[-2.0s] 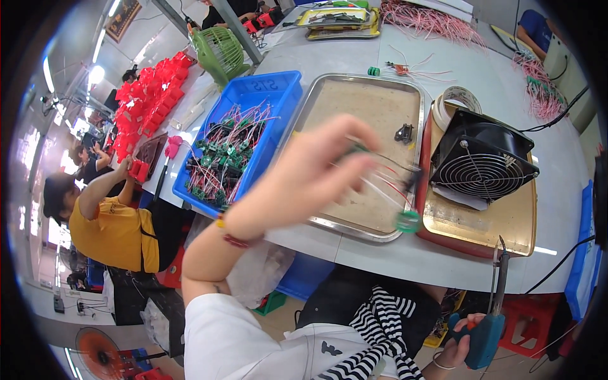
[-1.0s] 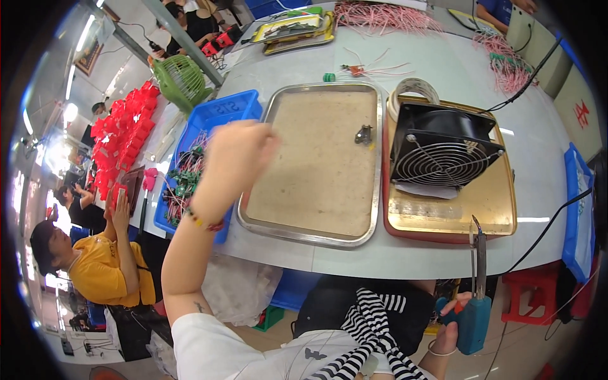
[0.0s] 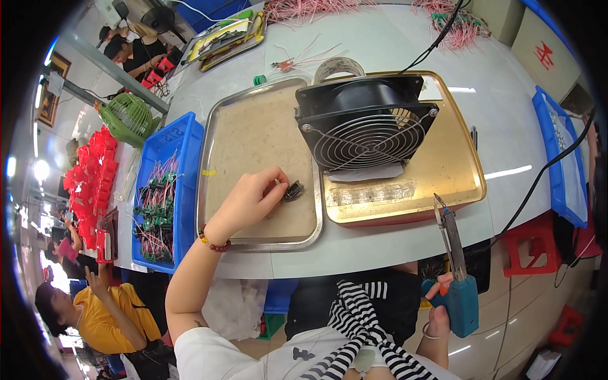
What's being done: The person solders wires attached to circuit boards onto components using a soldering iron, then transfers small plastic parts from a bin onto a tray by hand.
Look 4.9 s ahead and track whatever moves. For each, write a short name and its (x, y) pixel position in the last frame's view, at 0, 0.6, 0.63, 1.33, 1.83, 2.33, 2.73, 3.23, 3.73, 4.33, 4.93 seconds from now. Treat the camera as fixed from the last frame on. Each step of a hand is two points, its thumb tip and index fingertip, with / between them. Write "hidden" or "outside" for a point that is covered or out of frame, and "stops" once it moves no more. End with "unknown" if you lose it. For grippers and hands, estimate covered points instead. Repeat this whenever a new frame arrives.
small circuit board with wires: (285, 66) (285, 66) (285, 66) (285, 66) (285, 66) (285, 66) (285, 66) (285, 66) (285, 66) (285, 66) (237, 73)
small black plastic component: (294, 191) (291, 196) (290, 194) (343, 193) (349, 196) stops
small black plastic component: hidden hidden hidden hidden hidden (279, 125) (287, 158) (389, 190) (380, 190) stops
left hand: (285, 185)/(284, 189) (293, 203)/(288, 195) (291, 202)/(286, 194) (328, 199)/(330, 190) (308, 182)/(308, 175) (286, 134)/(291, 125) (276, 168)/(281, 158) (369, 196)/(378, 185) (344, 202)/(358, 196) (259, 85)/(267, 75) (235, 86)/(228, 96)

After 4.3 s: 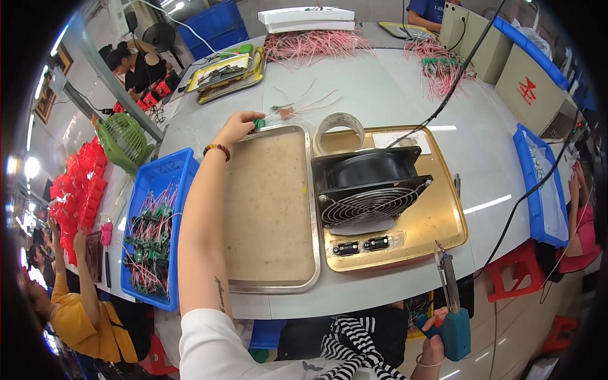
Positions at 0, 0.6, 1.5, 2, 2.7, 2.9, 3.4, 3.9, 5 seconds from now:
teal soldering gun: (455, 322) (454, 317) (457, 322) (457, 323) (455, 326) (454, 326) (448, 328) (427, 329) (416, 330)
small circuit board with wires: (284, 112) (238, 114) (261, 246) (247, 244) (269, 263) (314, 261) (318, 245) (311, 241) (316, 247)
left hand: (253, 125)/(262, 115) (237, 130)/(229, 138) (262, 250)/(264, 247) (258, 254)/(249, 253) (289, 264)/(291, 263) (331, 274)/(329, 266) (344, 255)/(335, 252) (334, 242)/(327, 244) (332, 249)/(320, 250)
right hand: (433, 338)/(441, 311) (433, 333)/(439, 304) (436, 339)/(442, 312) (437, 339)/(442, 312) (432, 343)/(438, 318) (431, 346)/(437, 319) (423, 346)/(431, 319) (399, 342)/(408, 318) (384, 345)/(391, 332)

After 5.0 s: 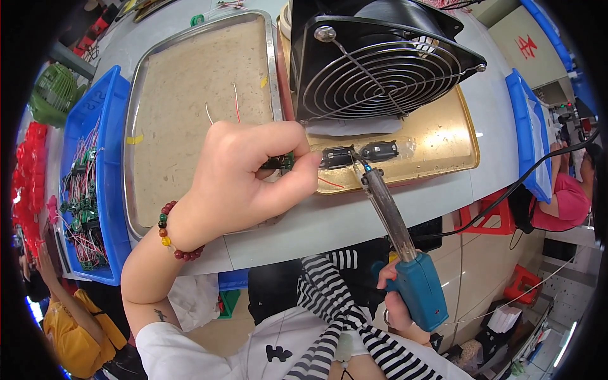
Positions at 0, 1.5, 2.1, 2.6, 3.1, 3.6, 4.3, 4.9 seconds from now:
teal soldering gun: (414, 272) (426, 266) (432, 262) (427, 266) (426, 267) (435, 265) (421, 269) (413, 269)
small circuit board with wires: (279, 162) (274, 159) (257, 134) (267, 150) (271, 138) (278, 124) stops
left hand: (306, 163)/(288, 166) (305, 160)/(285, 165) (290, 174)/(297, 159) (300, 174)/(296, 170) (296, 165)/(293, 158) (301, 162)/(302, 153) (293, 162)/(295, 156) (294, 164)/(295, 156)
right hand: (377, 291)/(383, 274) (396, 297)/(398, 252) (401, 291)/(405, 247) (395, 288)/(399, 257) (395, 287)/(400, 259) (400, 290)/(403, 255) (387, 289)/(400, 259) (384, 287)/(395, 260)

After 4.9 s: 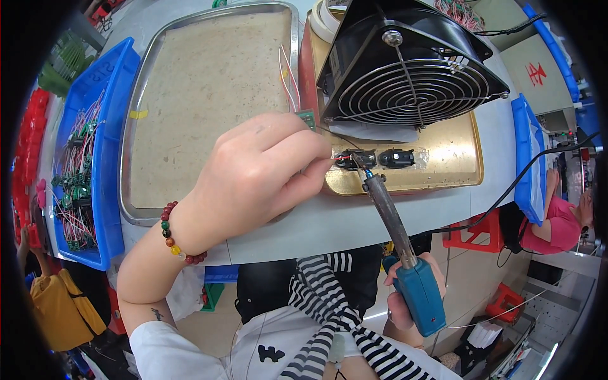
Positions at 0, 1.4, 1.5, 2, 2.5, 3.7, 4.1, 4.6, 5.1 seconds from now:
teal soldering gun: (414, 277) (420, 276) (422, 277) (408, 284) (406, 284) (431, 280) (441, 281) (449, 275) (445, 265)
small circuit board with wires: (305, 120) (307, 118) (309, 118) (307, 118) (307, 119) (308, 117) (296, 126) (268, 127) (55, 109)
small black plastic component: (356, 160) (356, 160) (356, 160) (356, 160) (356, 160) (356, 160) (356, 160) (328, 147) (81, 82)
left hand: (313, 160)/(318, 152) (315, 162)/(320, 151) (316, 160)/(321, 151) (316, 161)/(320, 153) (315, 161)/(319, 153) (318, 161)/(323, 154) (312, 147)/(293, 118) (268, 144)/(247, 143) (53, 101)/(59, 100)
right hand: (385, 293)/(397, 268) (390, 295)/(402, 265) (391, 295)/(402, 266) (383, 294)/(397, 267) (381, 293)/(395, 267) (401, 295)/(403, 271) (410, 295)/(413, 268) (423, 292)/(426, 253) (420, 280)/(424, 244)

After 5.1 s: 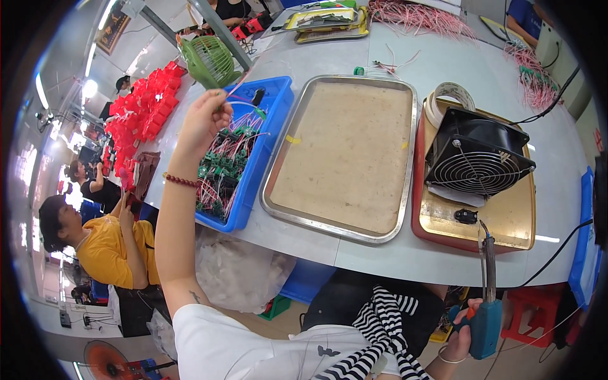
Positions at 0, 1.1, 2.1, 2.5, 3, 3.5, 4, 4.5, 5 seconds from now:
teal soldering gun: (487, 315) (486, 315) (491, 320) (538, 279) (551, 214) stops
small circuit board with wires: (222, 103) (214, 138) hidden hidden hidden hidden hidden hidden hidden
left hand: (223, 96)/(228, 98) (213, 134)/(212, 138) (360, 75)/(355, 72) (337, 102)/(338, 77) (328, 277)/(344, 248) (234, 324)/(247, 316) (281, 325)/(288, 313) (330, 277)/(328, 255) (352, 264)/(341, 230)
right hand: (464, 327)/(477, 300) (463, 328)/(474, 302) (474, 330)/(482, 311) (520, 289)/(543, 276) (547, 237)/(556, 218) (366, 379)/(368, 355) (349, 357)/(348, 336) (381, 310)/(377, 297) (402, 335)/(399, 324)

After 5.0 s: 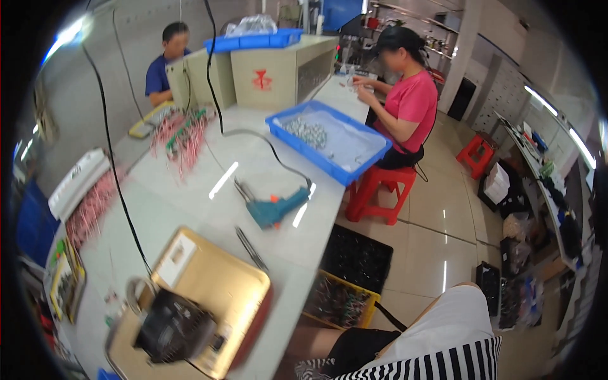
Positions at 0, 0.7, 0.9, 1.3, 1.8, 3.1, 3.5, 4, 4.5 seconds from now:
silver metal tray: (138, 353) (138, 353) (138, 353) (138, 353) (163, 364) outside (456, 327) (449, 295) (419, 305)
left hand: outside outside outside outside outside outside (482, 328)/(483, 327) (466, 288)/(464, 289) (434, 294)/(433, 295)
right hand: (347, 358)/(337, 359) (393, 374)/(381, 377) outside outside outside (537, 221)/(530, 234) (478, 99)/(471, 119) (472, 133)/(479, 141) (460, 199)/(464, 213)

